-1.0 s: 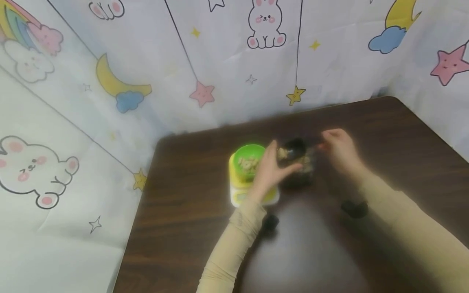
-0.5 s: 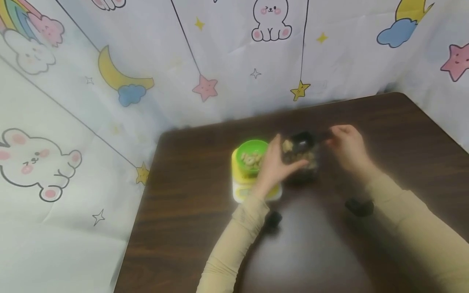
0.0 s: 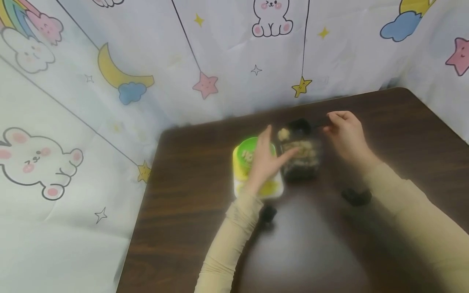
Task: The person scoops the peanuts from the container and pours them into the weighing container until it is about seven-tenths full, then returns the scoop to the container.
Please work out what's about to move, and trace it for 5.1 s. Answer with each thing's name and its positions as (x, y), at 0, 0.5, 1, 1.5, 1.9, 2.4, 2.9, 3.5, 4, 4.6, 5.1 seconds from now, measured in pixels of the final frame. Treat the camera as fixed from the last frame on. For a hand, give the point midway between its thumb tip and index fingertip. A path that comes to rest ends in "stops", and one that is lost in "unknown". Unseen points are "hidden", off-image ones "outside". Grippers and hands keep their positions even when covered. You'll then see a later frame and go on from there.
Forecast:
black plastic scoop: (302, 129) (290, 126) (281, 129) (275, 131) (274, 133) (271, 134) (276, 129) (301, 118) (310, 125) (309, 136) (310, 140)
right hand: (332, 114) (320, 115) (308, 116) (301, 116) (296, 116) (293, 118) (302, 108) (333, 98) (328, 107) (309, 117) (312, 121)

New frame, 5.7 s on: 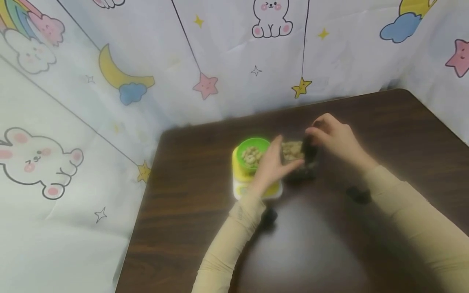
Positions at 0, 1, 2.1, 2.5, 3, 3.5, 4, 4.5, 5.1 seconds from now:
right hand: (312, 129) (320, 129) (323, 128) (321, 129) (323, 128) (327, 129) (327, 128) (330, 129) (334, 129)

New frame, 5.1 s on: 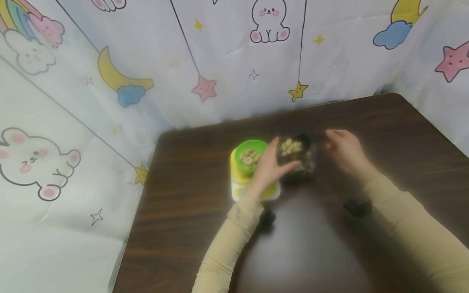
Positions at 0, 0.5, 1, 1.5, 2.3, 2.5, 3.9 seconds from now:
black plastic scoop: (303, 143) (303, 137) (293, 128) (279, 130) (273, 136) (271, 137) (283, 127)
left hand: (291, 149) (289, 146) (268, 137) (253, 144) (252, 152) (252, 153) (266, 144)
right hand: (331, 131) (333, 126) (321, 117) (305, 119) (294, 122) (292, 121) (308, 110)

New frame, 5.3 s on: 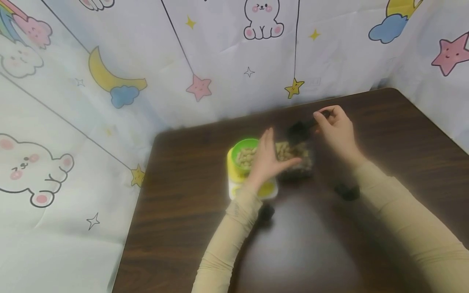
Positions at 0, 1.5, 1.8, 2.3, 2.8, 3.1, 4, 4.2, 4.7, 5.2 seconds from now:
black plastic scoop: (301, 129) (297, 137) (293, 139) (291, 142) (292, 141) (293, 140) (295, 140) (297, 141) (299, 138) (294, 129)
right hand: (319, 112) (310, 127) (307, 128) (304, 133) (306, 128) (310, 125) (322, 127) (324, 128) (329, 127) (324, 115)

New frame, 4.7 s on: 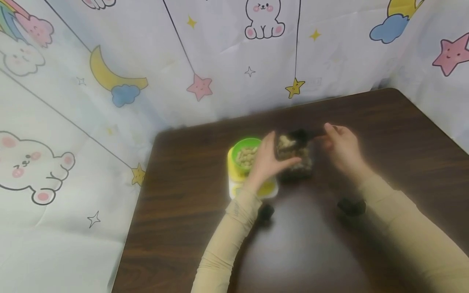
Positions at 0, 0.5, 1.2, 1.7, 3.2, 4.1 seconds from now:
black plastic scoop: (300, 138) (295, 128) (276, 127) (273, 131) (297, 117) (299, 131)
right hand: (329, 126) (325, 115) (302, 117) (296, 116) (325, 100) (326, 113)

